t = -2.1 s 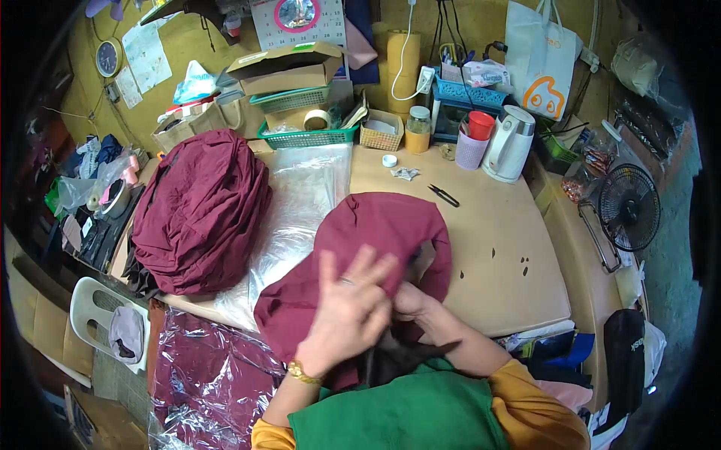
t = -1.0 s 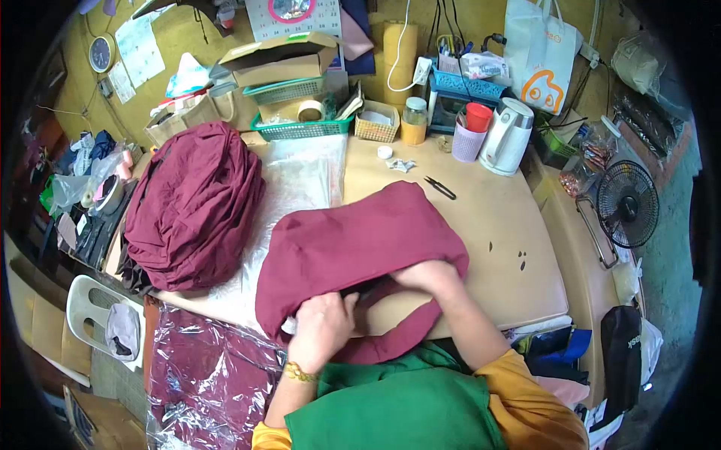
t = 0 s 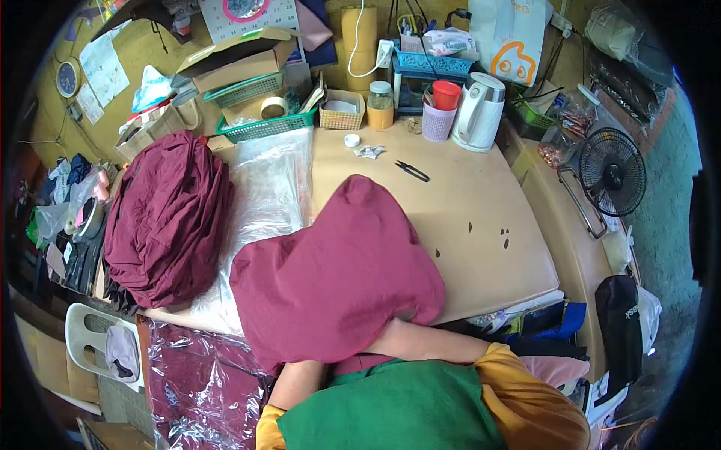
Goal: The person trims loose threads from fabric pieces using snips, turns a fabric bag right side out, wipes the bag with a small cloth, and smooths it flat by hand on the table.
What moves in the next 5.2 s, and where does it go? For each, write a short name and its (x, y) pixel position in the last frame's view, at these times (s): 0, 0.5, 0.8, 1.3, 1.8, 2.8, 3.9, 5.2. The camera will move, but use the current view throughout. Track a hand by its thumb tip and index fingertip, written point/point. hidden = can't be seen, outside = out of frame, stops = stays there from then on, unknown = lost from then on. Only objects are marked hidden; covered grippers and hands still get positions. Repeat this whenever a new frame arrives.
maroon fabric shoulder bag: (336, 276) (341, 274) (335, 270) (338, 256) (339, 247) (351, 256) (326, 232) (339, 228)
left hand: (362, 291)/(354, 274) (378, 317)/(367, 297) (352, 325)/(348, 306) (340, 285)/(332, 272) (342, 264)/(338, 255) (270, 247)/(263, 241) (305, 301)/(288, 272) (296, 290)/(289, 292)
right hand: (322, 335)/(309, 310) (349, 281)/(344, 261) (358, 320)/(349, 300) (368, 335)/(362, 303) (375, 333)/(353, 296) (387, 181)/(392, 184) (394, 304)/(391, 292) (491, 213)/(492, 221)

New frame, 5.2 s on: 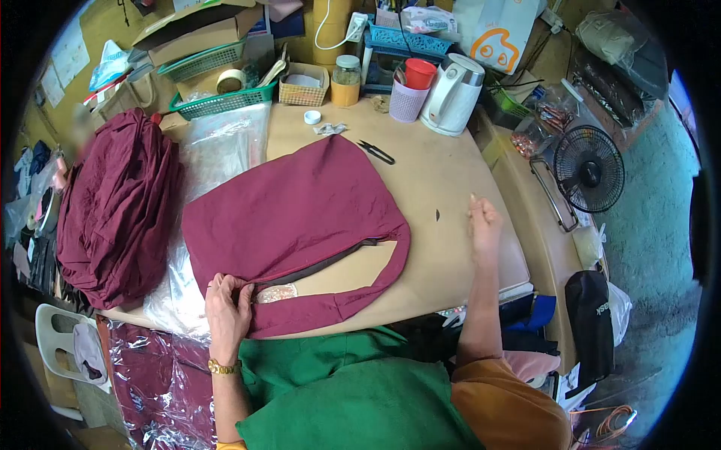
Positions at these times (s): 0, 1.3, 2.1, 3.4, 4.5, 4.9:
maroon fabric shoulder bag: (293, 216) (288, 204) (271, 228) (265, 202) (268, 206) (271, 212)
left hand: (248, 286)/(240, 289) (277, 303)/(272, 275) (237, 332)/(227, 337) (332, 249)/(315, 268) (322, 289)/(296, 298) (326, 275)/(312, 285)
right hand: (463, 202)/(463, 211) (285, 304)/(278, 291) (397, 199)/(400, 201) (340, 245)/(346, 264) (351, 243)/(335, 232) (344, 245)/(335, 238)

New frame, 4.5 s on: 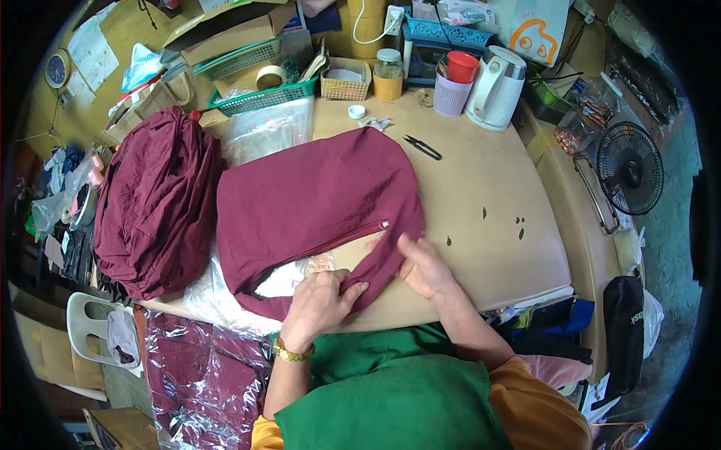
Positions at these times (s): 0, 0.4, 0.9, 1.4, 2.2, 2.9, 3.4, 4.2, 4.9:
maroon fabric shoulder bag: (315, 202) (318, 208) (319, 207) (319, 211) (320, 209) (321, 206) (306, 209) (302, 206) (329, 255)
left hand: (368, 286)/(341, 294) (373, 273)/(358, 281) (367, 282)/(345, 292) (351, 268)/(338, 274) (359, 266)/(343, 264) (326, 264)/(317, 270) (292, 289)/(314, 267) (288, 293)/(301, 283) (231, 284)/(211, 260)
right hand: (399, 241)/(382, 229) (392, 243)/(383, 235) (391, 258)/(386, 243) (362, 284)/(354, 271) (362, 282)/(360, 263) (352, 353)/(361, 349) (331, 243)/(345, 250) (290, 263)/(299, 264) (418, 180)/(417, 165)

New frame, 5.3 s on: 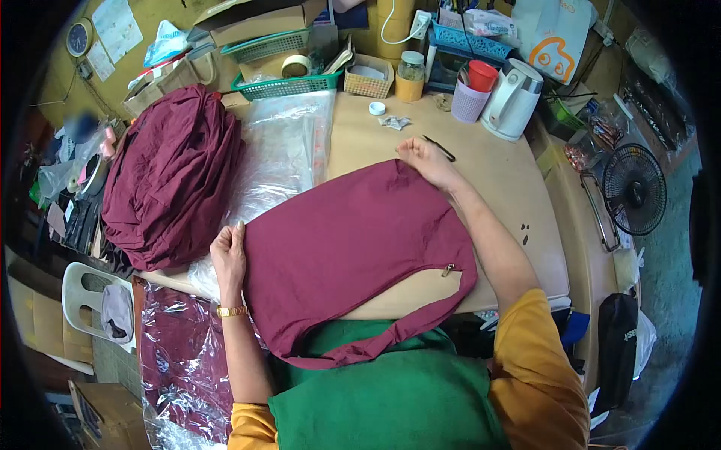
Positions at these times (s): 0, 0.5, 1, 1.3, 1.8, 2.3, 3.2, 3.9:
maroon fabric shoulder bag: (351, 242) (335, 191) (353, 211) (355, 217) (355, 214) (362, 227) (364, 222) (355, 233)
left hand: (241, 224)/(245, 238) (207, 172)/(210, 181) (273, 275)/(266, 273) (279, 264)/(266, 249) (277, 270)/(270, 257) (281, 255)/(277, 255) (262, 244)/(259, 249) (438, 193)/(426, 191)
right hand: (395, 159)/(396, 156) (431, 99)/(427, 103) (462, 231)/(459, 226) (455, 224)/(462, 215) (451, 224)/(452, 219) (453, 199)/(456, 202) (445, 236)/(463, 213) (440, 256)/(447, 253)

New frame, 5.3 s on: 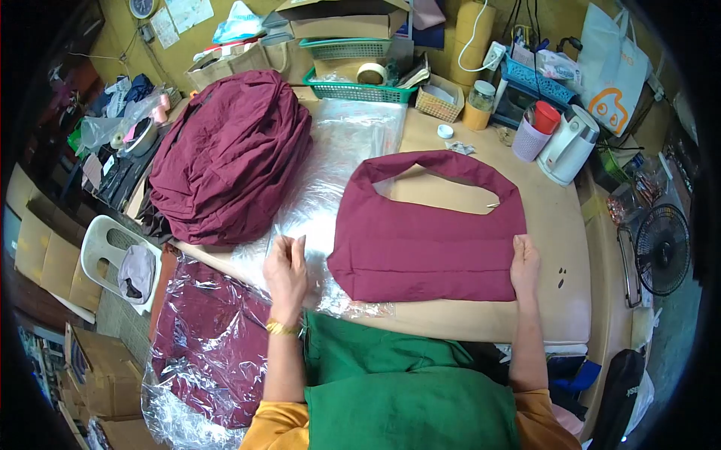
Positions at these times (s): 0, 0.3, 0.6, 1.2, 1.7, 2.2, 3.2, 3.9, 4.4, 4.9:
maroon fabric shoulder bag: (426, 247) (433, 251) (432, 247) (429, 249) (423, 252) (418, 247) (419, 278) stops
left hand: (299, 239)/(297, 243) (351, 293)/(349, 308) (360, 289)/(359, 305) (356, 270)/(344, 251) (330, 283)/(329, 277) (332, 283)/(332, 280) (345, 291)/(337, 268) (412, 254)/(402, 221) (440, 290)/(435, 245) (443, 283)/(435, 241)
right hand: (515, 238)/(513, 244) (396, 241)/(406, 231) (347, 245)/(355, 250) (400, 284)/(403, 246) (523, 282)/(529, 279) (508, 248)/(517, 234) (480, 291)/(489, 262) (512, 197)/(511, 191) (454, 151)/(449, 149) (467, 241)/(471, 230)

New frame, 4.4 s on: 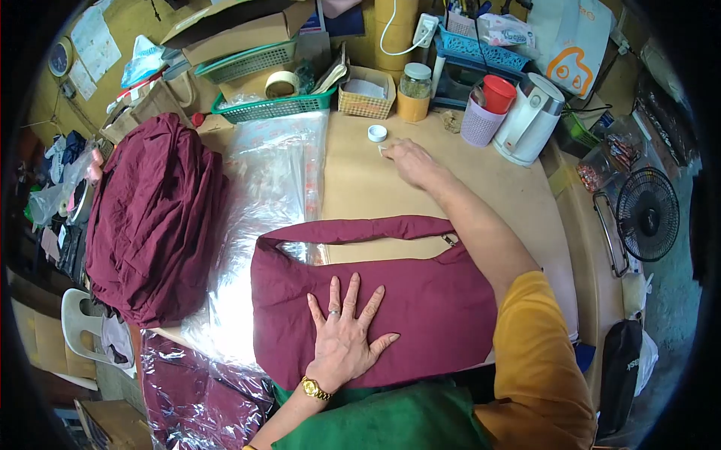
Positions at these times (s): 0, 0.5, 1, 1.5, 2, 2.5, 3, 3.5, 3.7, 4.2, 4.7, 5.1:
small white wiping cloth: (384, 150) (384, 150) (384, 150) (384, 150) (388, 152) (376, 131) (375, 152) (361, 268) (382, 273) (367, 280) (389, 289) (389, 290)
left hand: (395, 336)/(380, 288) (397, 330)/(379, 285) (394, 322)/(382, 286) (392, 322)/(381, 286) (397, 325)/(382, 285) (403, 329)/(384, 281) (404, 335)/(388, 288) stops
right hand: (390, 157)/(385, 154) (419, 271)/(422, 257) (399, 268)/(405, 261) (418, 211)/(420, 213) (397, 165)/(395, 163) (376, 131)/(374, 126) (370, 150)/(374, 147) (367, 278)/(362, 276) (389, 281)/(383, 280) (370, 278)/(363, 278) (337, 272)/(342, 264) (335, 259)/(341, 256)

